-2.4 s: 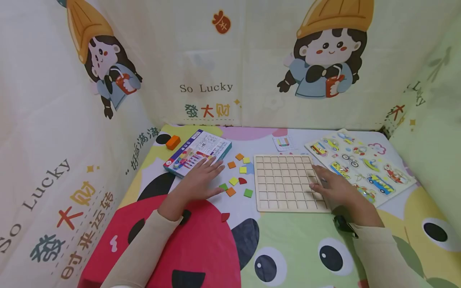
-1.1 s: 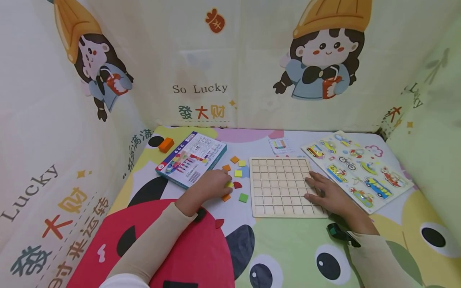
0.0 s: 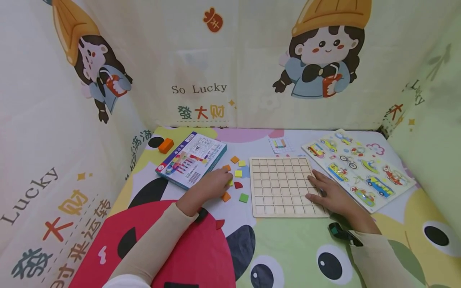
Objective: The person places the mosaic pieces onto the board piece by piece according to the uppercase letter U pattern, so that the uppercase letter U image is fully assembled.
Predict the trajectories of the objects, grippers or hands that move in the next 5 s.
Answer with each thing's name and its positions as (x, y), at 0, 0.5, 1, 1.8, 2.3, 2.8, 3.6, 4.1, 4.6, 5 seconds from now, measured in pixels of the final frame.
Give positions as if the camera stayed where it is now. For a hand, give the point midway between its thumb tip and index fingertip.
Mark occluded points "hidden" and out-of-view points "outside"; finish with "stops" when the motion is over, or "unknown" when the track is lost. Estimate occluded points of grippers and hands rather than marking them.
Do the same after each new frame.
yellow square mosaic piece: (231, 182) (238, 176) (250, 173) (262, 169) stops
left hand: (230, 187) (239, 179) (251, 174) (261, 170) (266, 170) (265, 170) (254, 169) (243, 174) stops

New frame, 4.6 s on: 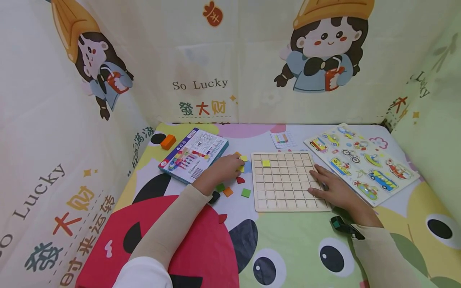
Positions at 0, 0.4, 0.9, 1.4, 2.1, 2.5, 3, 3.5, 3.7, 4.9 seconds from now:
yellow square mosaic piece: (241, 169) (242, 169) (249, 167) (258, 166) (265, 168) stops
left hand: (243, 171) (243, 171) (250, 169) (259, 169) (267, 171) (269, 171) (270, 171) (267, 171) (265, 169) (248, 159)

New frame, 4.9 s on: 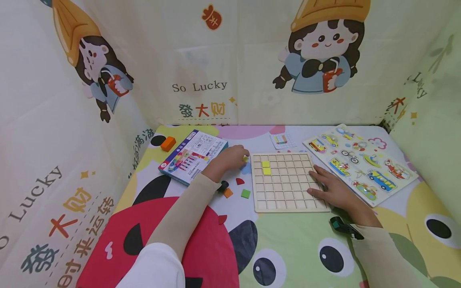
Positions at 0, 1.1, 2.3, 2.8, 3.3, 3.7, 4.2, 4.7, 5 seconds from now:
yellow square mosaic piece: (245, 159) (245, 161) (263, 172) (268, 176) stops
left hand: (247, 160) (247, 164) (264, 176) (268, 178) (269, 180) (269, 181) (269, 181) (268, 180) (263, 178)

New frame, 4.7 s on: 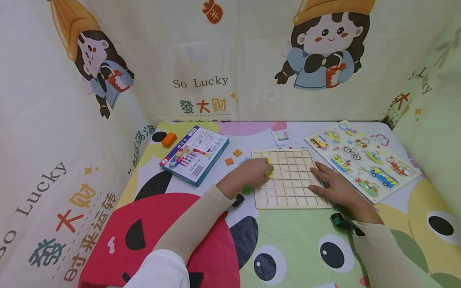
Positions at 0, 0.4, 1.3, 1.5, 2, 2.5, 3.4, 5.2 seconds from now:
red quarter-circle mosaic piece: (241, 178) (241, 178) (241, 178) (241, 178) (242, 176) (241, 176) (238, 175) (259, 176)
left hand: (270, 177) (265, 175) (244, 176) (244, 178) (244, 178) (245, 177) (242, 180) (261, 181)

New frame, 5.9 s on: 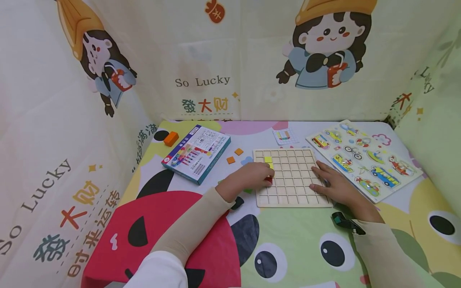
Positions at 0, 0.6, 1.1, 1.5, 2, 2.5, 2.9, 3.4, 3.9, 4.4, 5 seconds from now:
green square mosaic piece: (248, 190) (248, 190) (248, 190) (248, 190) (248, 190) (248, 190) (248, 190) (248, 190) (248, 188) (248, 187) (254, 180)
left hand: (272, 185) (274, 186) (274, 184) (273, 184) (268, 181) (257, 182) (252, 185) (250, 190) (250, 192) (250, 191) (256, 184)

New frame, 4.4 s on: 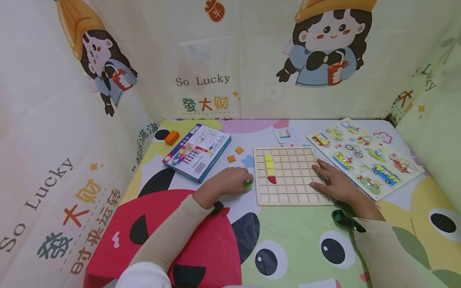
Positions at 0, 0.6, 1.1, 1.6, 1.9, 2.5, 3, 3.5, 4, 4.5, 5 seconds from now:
green square mosaic piece: (249, 186) (254, 178) (266, 176) (275, 176) (278, 177) stops
left hand: (251, 190) (257, 182) (269, 180) (279, 181) (282, 181) (285, 183) (285, 184) (277, 178) (256, 173) (238, 180) (228, 184)

